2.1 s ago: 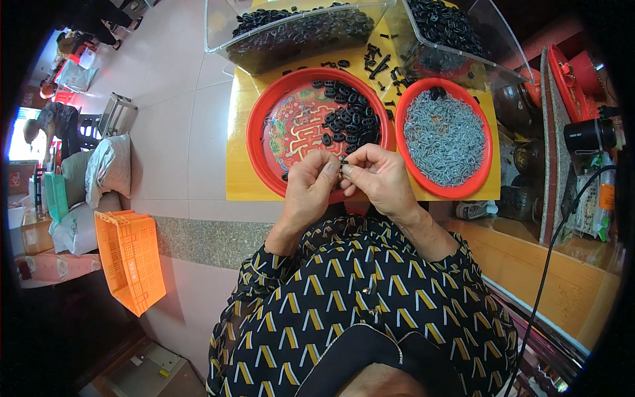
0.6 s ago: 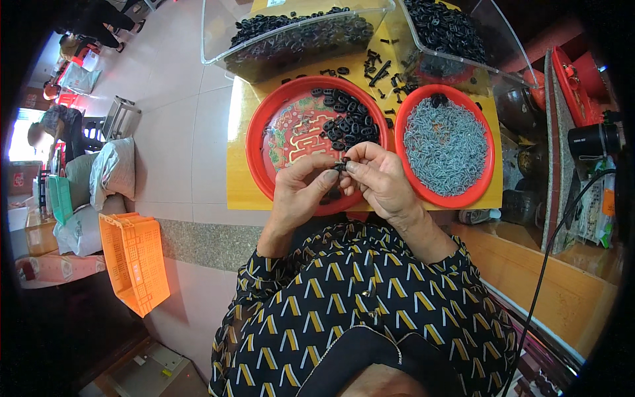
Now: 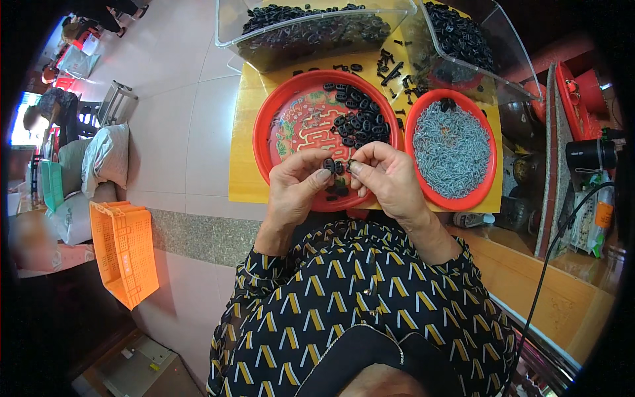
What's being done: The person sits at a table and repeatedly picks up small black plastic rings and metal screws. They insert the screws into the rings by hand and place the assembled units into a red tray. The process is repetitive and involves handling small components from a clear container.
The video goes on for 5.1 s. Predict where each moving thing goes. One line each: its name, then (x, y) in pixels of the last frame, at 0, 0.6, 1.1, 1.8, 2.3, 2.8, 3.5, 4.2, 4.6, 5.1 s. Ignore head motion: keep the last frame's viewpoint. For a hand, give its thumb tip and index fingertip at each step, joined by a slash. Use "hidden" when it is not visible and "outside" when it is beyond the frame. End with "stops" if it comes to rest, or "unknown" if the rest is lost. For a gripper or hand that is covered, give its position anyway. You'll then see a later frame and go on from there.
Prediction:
black oval plastic ring: (329, 166) (333, 169) (337, 172) (337, 172) (339, 175) (337, 170) (351, 155) hidden hidden hidden
left hand: (328, 173)/(328, 154) (331, 178)/(333, 158) (336, 179)/(338, 161) (333, 176)/(337, 161) (338, 180)/(343, 166) (332, 178)/(336, 158) (316, 179)/(311, 152) (283, 174)/(283, 159) stops
right hand: (354, 166)/(352, 162) (350, 169)/(349, 166) (346, 171)/(346, 168) (349, 173)/(344, 165) (349, 173)/(346, 168) (356, 159)/(348, 159) (366, 144)/(365, 145) (369, 168)/(369, 160) (343, 189)/(346, 183) (338, 189)/(338, 182)

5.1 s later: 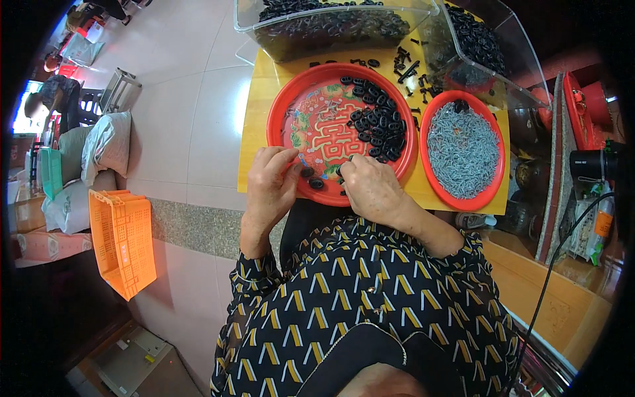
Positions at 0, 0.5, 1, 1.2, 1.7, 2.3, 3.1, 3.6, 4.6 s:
small black plastic insert: hidden (350, 165) (401, 100) (403, 94) hidden hidden hidden hidden hidden
left hand: (297, 166)/(296, 151) (334, 172)/(339, 162) (321, 170)/(321, 162) (320, 168)/(320, 161) (305, 166)/(306, 157) (306, 136)/(306, 128) (324, 145)/(329, 141) (351, 172)/(350, 167) (340, 162)/(338, 149)
right hand: (351, 183)/(351, 177) (355, 168)/(362, 168) (405, 102)/(402, 105) (410, 94)/(405, 94) (353, 181)/(356, 177) (352, 183)/(351, 177) (366, 173)/(362, 166) (363, 171)/(357, 168) (362, 170)/(359, 162)

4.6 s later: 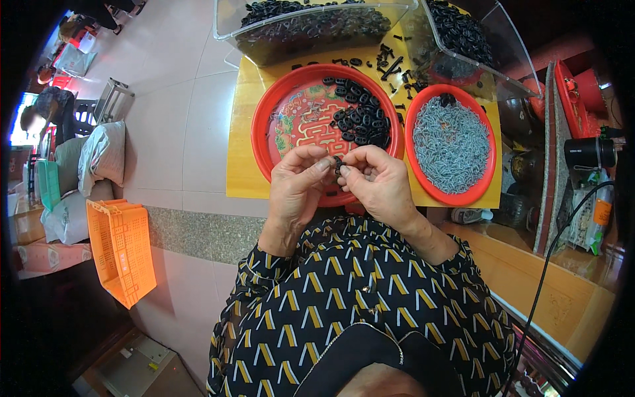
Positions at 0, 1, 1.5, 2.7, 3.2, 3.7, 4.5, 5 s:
black oval plastic ring: hidden hidden hidden (296, 170) (322, 155) (329, 162) (332, 166) (335, 168)
small black plastic insert: (338, 164) (338, 163) (341, 164) (371, 152) (364, 153) (347, 165) stops
left hand: (323, 163)/(321, 150) (329, 167)/(327, 156) (333, 167)/(332, 158) (293, 176)/(295, 166) (323, 161)/(323, 148) (327, 168)/(330, 152) (330, 175)/(333, 154) (335, 177)/(337, 155)
right hand: (346, 169)/(343, 162) (345, 171)/(347, 167) (346, 171)/(346, 167) (370, 158)/(369, 151) (366, 157)/(364, 154) (353, 166)/(349, 164) stops

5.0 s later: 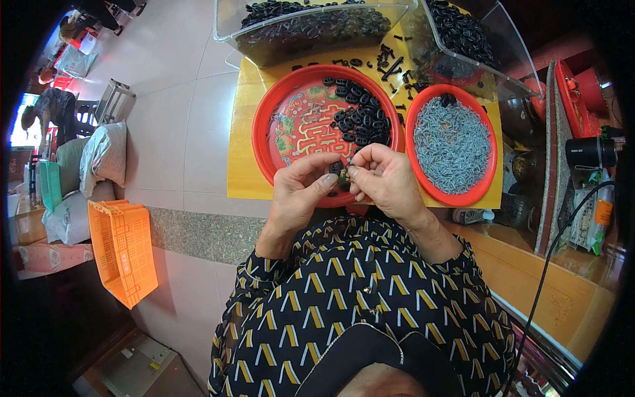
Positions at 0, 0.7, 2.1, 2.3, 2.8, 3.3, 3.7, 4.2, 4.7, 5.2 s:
black oval plastic ring: (335, 169) (340, 172) (350, 160) hidden hidden hidden hidden hidden hidden hidden
black oval plastic ring: (304, 184) (304, 184) (304, 184) (304, 184) (304, 184) (308, 169) (312, 157) (309, 151) stops
left hand: (336, 178)/(337, 156) (335, 177)/(339, 157) (318, 175)/(317, 152) (271, 168)/(269, 151) (276, 177)/(276, 163) (302, 183)/(302, 176) (309, 160)/(304, 155) (297, 136)/(297, 128) (298, 131)/(296, 120) (299, 125)/(300, 117)
right hand: (352, 169)/(352, 168) (350, 171)/(347, 168) (356, 160)/(353, 164) (471, 44)/(456, 41) (356, 169)/(357, 162) (338, 190)/(339, 181) (343, 194)/(333, 192) (342, 190)/(333, 182) (339, 190)/(335, 182) (346, 172)/(344, 166)

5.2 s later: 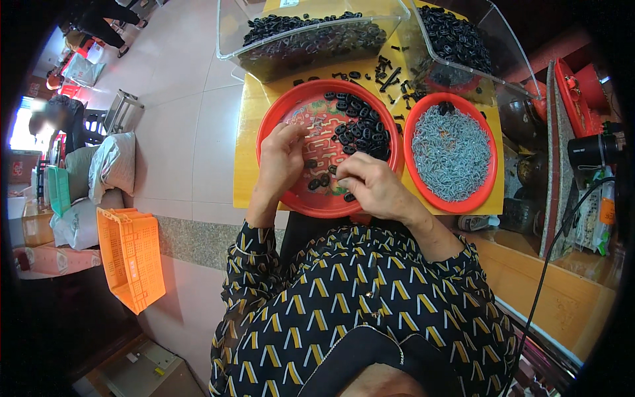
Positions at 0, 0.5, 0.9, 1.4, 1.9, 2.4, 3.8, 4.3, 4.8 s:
small black plastic insert: (335, 179) (338, 171) (336, 172) (337, 172) (339, 172) (345, 172) (358, 168) (392, 155) (389, 158)
left hand: (301, 137)/(302, 130) (318, 166)/(320, 156) (321, 171)/(321, 158) (326, 172)/(323, 161) (331, 175)/(328, 166) (332, 173)/(334, 162) (292, 166)/(291, 157) (368, 192)/(372, 188) (378, 185)/(378, 179)
right hand: (346, 183)/(345, 177) (344, 173)/(343, 167) (340, 175)/(340, 169) (340, 175)/(343, 172) (342, 177)/(344, 174) (348, 172)/(348, 169) (363, 168)/(360, 164) (398, 157)/(394, 153) (394, 160)/(389, 153)

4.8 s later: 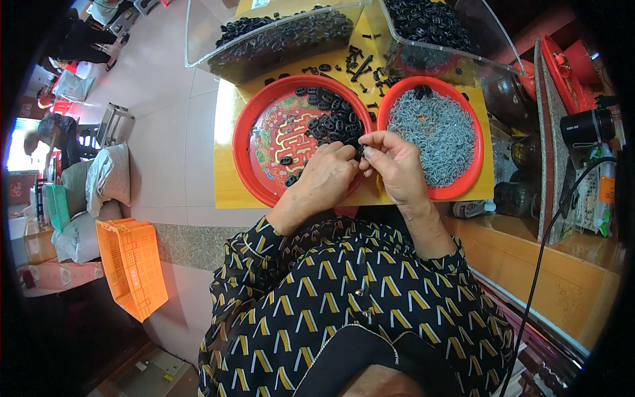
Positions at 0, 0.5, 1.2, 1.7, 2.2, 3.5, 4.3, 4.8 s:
small black plastic insert: (362, 148) (366, 146) (323, 168) (317, 171) (317, 175) (325, 166) (326, 162) (344, 156)
left hand: (355, 177)/(356, 171) (354, 173)/(355, 167) (304, 166)/(308, 161) (307, 173)/(310, 169) (310, 176)/(312, 171) (315, 169)/(315, 157) (321, 165)/(323, 165) (267, 162)/(266, 152)
right hand: (367, 150)/(362, 143) (370, 146)/(367, 142) (326, 170)/(323, 161) (321, 175)/(323, 169) unknown

